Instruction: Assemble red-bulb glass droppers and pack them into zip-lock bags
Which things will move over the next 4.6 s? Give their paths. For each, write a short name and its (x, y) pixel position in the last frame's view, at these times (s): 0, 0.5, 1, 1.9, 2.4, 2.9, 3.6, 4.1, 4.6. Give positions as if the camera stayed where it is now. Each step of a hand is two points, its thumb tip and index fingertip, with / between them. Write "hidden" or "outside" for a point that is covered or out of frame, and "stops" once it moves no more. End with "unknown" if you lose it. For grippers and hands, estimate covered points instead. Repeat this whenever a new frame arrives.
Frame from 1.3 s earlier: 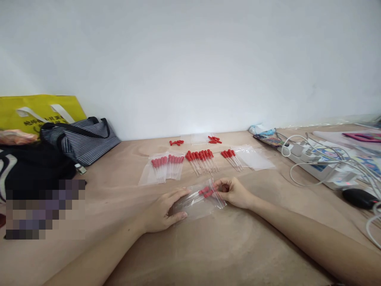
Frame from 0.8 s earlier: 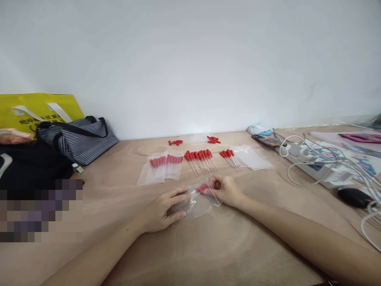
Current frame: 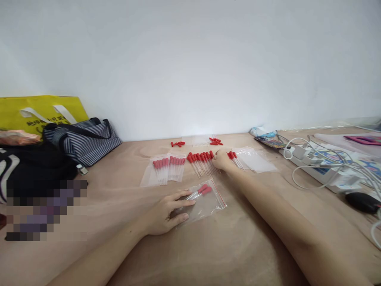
red-bulb glass dropper: (214, 157) (226, 168) (216, 185) (202, 201) stops
red-bulb glass dropper: hidden hidden hidden hidden (214, 160) (225, 164) (215, 194) (207, 200) (204, 205)
left hand: (186, 216)/(196, 204) (186, 216)/(196, 204) (187, 216)/(194, 190) (188, 217)/(195, 194) (187, 217)/(195, 196) (188, 217)/(196, 197) (188, 217)/(194, 191) stops
right hand: (214, 161)/(214, 157) (225, 164)/(231, 149) (223, 178)/(222, 177) (214, 192)/(214, 194) (214, 161)/(215, 162) (223, 161)/(225, 148) (222, 190)/(221, 186) (220, 197)/(219, 194) (217, 204)/(220, 203)

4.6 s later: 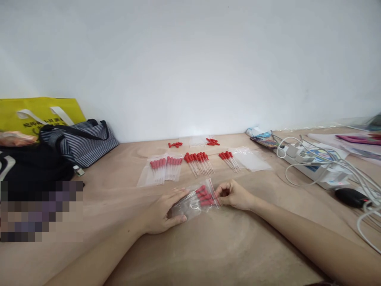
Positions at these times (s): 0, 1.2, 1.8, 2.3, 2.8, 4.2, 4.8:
red-bulb glass dropper: hidden hidden (226, 183) (223, 184) (223, 189) (204, 201) (203, 203)

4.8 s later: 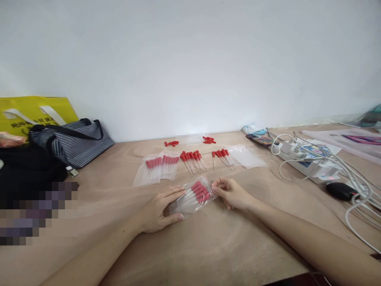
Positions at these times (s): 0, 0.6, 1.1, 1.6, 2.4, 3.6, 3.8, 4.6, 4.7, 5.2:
clear zip-lock bag: (191, 197) (190, 201) (166, 192) (132, 175) (132, 175) (127, 177) stops
clear zip-lock bag: hidden hidden hidden (243, 156) (238, 151) (180, 197) (184, 201) (189, 204) stops
red-bulb glass dropper: (213, 160) (213, 160) (213, 160) (213, 160) (213, 160) hidden hidden (219, 178) (219, 179) (211, 187)
left hand: (181, 217)/(187, 192) (195, 187)/(189, 185) (166, 176)/(159, 179) (124, 167)/(119, 167) (135, 165)/(132, 163) (188, 207)/(191, 188) (190, 215)/(196, 193) (188, 219)/(195, 198) stops
right hand: (210, 188)/(213, 189) (210, 195)/(210, 183) (213, 187)/(212, 179) (234, 163)/(233, 161) (241, 151)/(237, 152) (213, 158)/(214, 152) (216, 158)/(218, 146) (219, 172)/(225, 166) (219, 172)/(224, 168) (212, 185)/(214, 183)

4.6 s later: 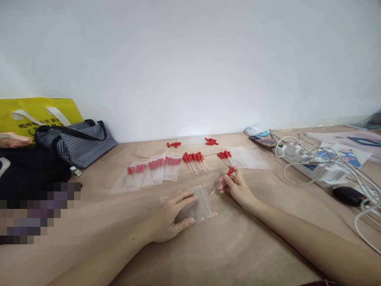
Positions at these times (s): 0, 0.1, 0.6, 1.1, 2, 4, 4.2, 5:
clear zip-lock bag: (192, 207) (192, 207) (192, 205) (188, 207) (195, 203) (200, 205) stops
red-bulb glass dropper: (222, 180) (222, 181) (214, 190) (203, 204) (205, 202) (203, 208) (203, 207) (204, 205)
red-bulb glass dropper: hidden hidden hidden hidden hidden hidden (210, 162) (229, 181)
left hand: (191, 221)/(198, 200) (192, 221)/(198, 199) (192, 221)/(197, 197) (194, 222)/(200, 197) (188, 219)/(196, 202) (186, 219)/(193, 206) (186, 218)/(193, 205) (186, 216)/(194, 203)
right hand: (223, 174)/(228, 168) (222, 174)/(227, 170) (215, 187)/(217, 185) (204, 207)/(210, 204) (212, 203)/(211, 201) unknown

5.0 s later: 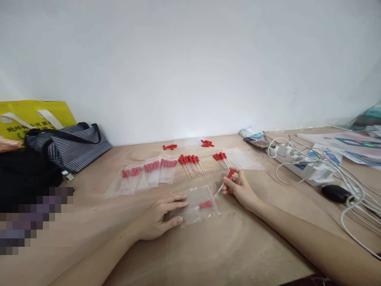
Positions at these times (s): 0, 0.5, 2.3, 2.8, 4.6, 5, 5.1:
red-bulb glass dropper: (224, 182) (226, 179) (197, 205) stops
red-bulb glass dropper: hidden hidden (206, 160) (226, 179) (196, 199) stops
red-bulb glass dropper: hidden hidden hidden hidden (201, 165) (213, 171) (213, 171)
right hand: (224, 177)/(230, 170) (227, 174)/(231, 169) (203, 163)/(202, 157) (224, 177)/(231, 170) (202, 172)/(202, 169) (212, 176)/(214, 168) (211, 173)/(212, 167)

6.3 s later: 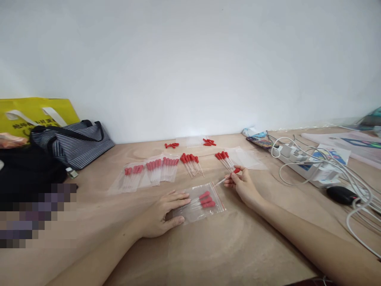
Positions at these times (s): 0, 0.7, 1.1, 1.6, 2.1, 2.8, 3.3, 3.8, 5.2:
red-bulb glass dropper: (229, 176) (204, 190) (198, 195) (198, 195) (198, 194) hidden hidden hidden hidden
red-bulb glass dropper: hidden (230, 160) (230, 160) (230, 158) (225, 154) (227, 181) (230, 185) (219, 191) (202, 203)
right hand: (230, 171)/(235, 168) (209, 186)/(205, 188) (207, 189)/(206, 190) (225, 161)/(228, 158) (221, 156)/(227, 149) (225, 178)/(230, 169) (231, 180)/(237, 177) (223, 188)/(226, 186) (215, 196)/(218, 197)

